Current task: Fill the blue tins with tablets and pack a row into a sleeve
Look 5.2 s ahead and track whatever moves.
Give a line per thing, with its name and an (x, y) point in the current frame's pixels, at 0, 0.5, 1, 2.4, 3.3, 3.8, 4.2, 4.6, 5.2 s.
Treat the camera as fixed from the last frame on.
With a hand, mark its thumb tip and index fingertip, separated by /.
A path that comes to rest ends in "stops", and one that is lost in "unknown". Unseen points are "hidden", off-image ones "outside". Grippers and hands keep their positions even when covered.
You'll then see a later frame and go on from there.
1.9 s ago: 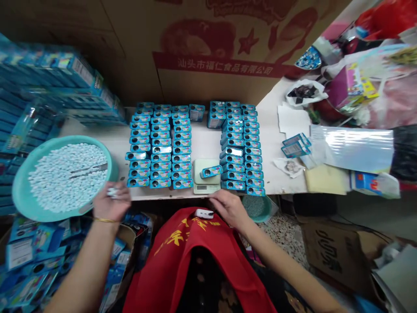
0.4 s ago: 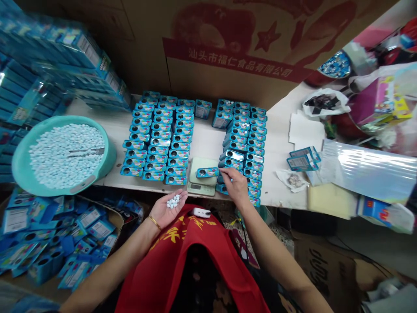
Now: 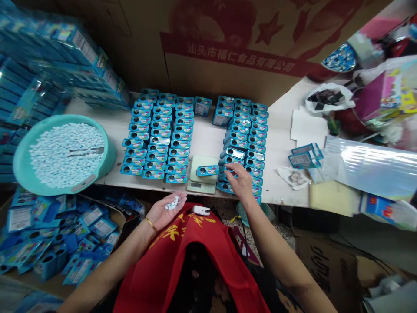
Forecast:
handful of white tablets: (172, 204) (178, 199) (188, 192) (146, 205) (167, 195) (172, 212) (174, 211) (176, 210) (171, 193)
blue tin: (207, 170) (207, 170) (206, 170) (200, 112) stops
blue tin: (224, 112) (224, 112) (224, 112) (224, 112) (198, 170) (204, 170) (204, 170) (204, 170) (199, 171)
left hand: (175, 200)/(180, 191) (181, 197)/(186, 189) (193, 189)/(199, 180) (148, 194)/(149, 193) (172, 188)/(175, 185) (176, 200)/(182, 202) (178, 200)/(181, 202) (181, 198)/(184, 201) (171, 182)/(177, 181)
right hand: (228, 171)/(224, 166) (199, 187)/(193, 178) (201, 180)/(197, 177) (201, 113)/(201, 106) (205, 175)/(202, 177) (181, 212)/(177, 208) (182, 212)/(179, 209) (183, 209)/(179, 206) (208, 176)/(205, 167)

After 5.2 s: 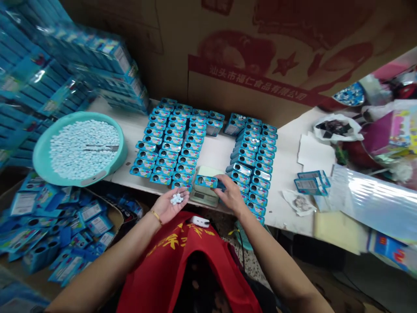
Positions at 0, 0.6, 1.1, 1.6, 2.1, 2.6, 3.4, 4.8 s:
handful of white tablets: (177, 199) (192, 185) (193, 183) (175, 204) (176, 221) (179, 220) (180, 219) (183, 213)
left hand: (179, 189)/(184, 188) (193, 175)/(198, 174) (194, 173)/(197, 173) (176, 194)/(179, 192) (182, 210)/(183, 212) (186, 210)/(188, 211) (186, 210)/(189, 210) (187, 203)/(194, 203)
right hand: (216, 188)/(213, 178) (213, 194)/(205, 184) (224, 189)/(222, 178) (225, 188)/(226, 173) (185, 224)/(183, 223) (187, 222)/(183, 221) (188, 223)/(184, 219) (211, 192)/(206, 188)

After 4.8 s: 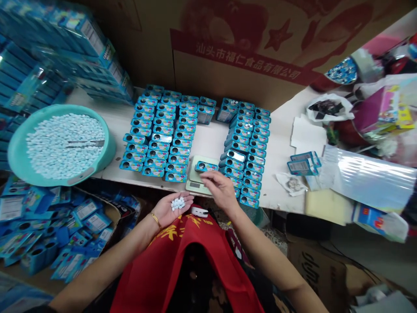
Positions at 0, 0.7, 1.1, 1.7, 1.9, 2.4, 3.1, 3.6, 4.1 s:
handful of white tablets: (178, 203) (154, 202) (149, 204) (153, 201) (159, 198) (173, 207) (175, 214) (179, 203) (175, 206)
blue tin: (207, 168) (206, 139) (202, 118) stops
blue tin: (229, 108) (229, 108) (229, 108) (223, 111) (218, 135) (207, 170) stops
left hand: (182, 193)/(188, 193) (159, 192)/(161, 192) (153, 192)/(155, 191) (157, 191)/(158, 190) (164, 190)/(167, 187) (179, 199)/(183, 191) (182, 212)/(186, 203) (183, 193)/(189, 190) (179, 200)/(185, 193)
right hand: (204, 181)/(199, 177) (209, 144)/(208, 135) (205, 122)/(203, 114) (228, 112)/(226, 115) (225, 140)/(220, 140) (183, 202)/(176, 194) (181, 211)/(175, 209) (206, 175)/(201, 172) (217, 184)/(212, 181)

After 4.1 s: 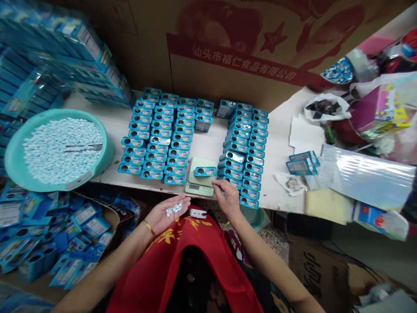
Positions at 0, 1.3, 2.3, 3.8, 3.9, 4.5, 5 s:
handful of white tablets: (174, 210) (184, 185) (177, 189) (154, 200) (151, 202) stops
blue tin: (205, 172) (201, 177) (208, 174) (203, 168) (204, 163) (203, 126) (203, 126)
blue tin: (227, 106) (227, 106) (227, 106) (227, 106) (227, 106) (225, 105) (223, 124)
left hand: (178, 203)/(184, 196) (185, 172)/(190, 173) (180, 180)/(184, 178) (156, 196)/(158, 187) (152, 196)/(155, 187) unknown
right hand: (216, 186)/(211, 183) (210, 186)/(203, 173) (212, 179)/(211, 169) (207, 174)/(206, 164) (207, 166)/(207, 156) (227, 108)/(229, 98) (228, 127)/(226, 116)

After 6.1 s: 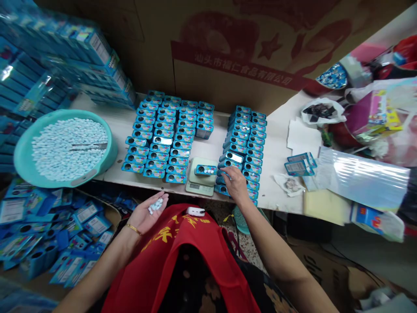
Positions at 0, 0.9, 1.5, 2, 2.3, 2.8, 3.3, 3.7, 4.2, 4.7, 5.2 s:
handful of white tablets: (156, 206) (154, 204) (174, 200) (172, 207) (177, 202) (177, 198) (174, 211) (176, 207) (164, 201) (162, 201) (166, 205)
blue tin: (206, 170) (203, 170) (205, 170) (205, 170) (205, 170) (205, 170) (205, 170) (204, 170) (205, 150) (203, 134) (203, 134)
blue tin: (227, 191) (227, 191) (227, 191) (227, 191) (227, 191) (227, 191) (227, 191) (227, 191) (227, 191) (224, 189) (218, 188)
left hand: (157, 200)/(161, 190) (156, 198)/(160, 190) (175, 192)/(179, 189) (176, 197)/(178, 197) (181, 192)/(183, 190) (180, 189)/(186, 186) (179, 201)/(184, 198) (179, 198)/(186, 196) (168, 193)/(171, 191) (166, 193)/(170, 191) (171, 197)/(174, 195)
right hand: (224, 173)/(220, 170) (211, 174)/(207, 168) (186, 194)/(180, 187) (179, 208)/(176, 206) (186, 199)/(180, 197) (200, 182)/(194, 178) (181, 212)/(180, 210) (203, 178)/(201, 175) (206, 155)/(205, 145) (226, 183)/(224, 179) (222, 193)/(219, 192)

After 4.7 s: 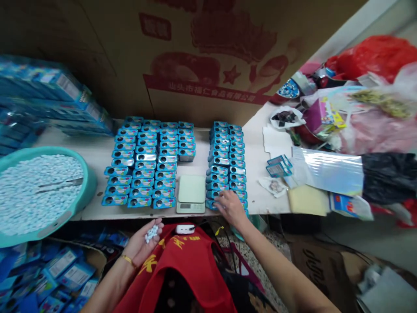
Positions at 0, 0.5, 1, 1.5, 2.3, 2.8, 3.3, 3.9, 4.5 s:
handful of white tablets: (152, 233) (156, 237) (154, 237) (150, 234) (154, 231) (166, 228) (168, 237) (165, 235) (155, 235)
blue tin: (215, 205) (208, 208) (193, 196) stops
left hand: (156, 223)/(160, 219) (161, 226)/(165, 223) (157, 227)/(161, 223) (150, 223)/(155, 219) (154, 221)/(159, 217) (166, 218)/(173, 214) (173, 226)/(176, 224) (168, 225)/(174, 220) (158, 225)/(164, 219)
right hand: (215, 200)/(213, 196) (213, 213)/(210, 211) (207, 197)/(205, 191) (213, 197)/(210, 194) (194, 197)/(193, 196) (180, 223)/(176, 217) (178, 235)/(175, 234) (196, 198)/(191, 196) (207, 199)/(206, 188)

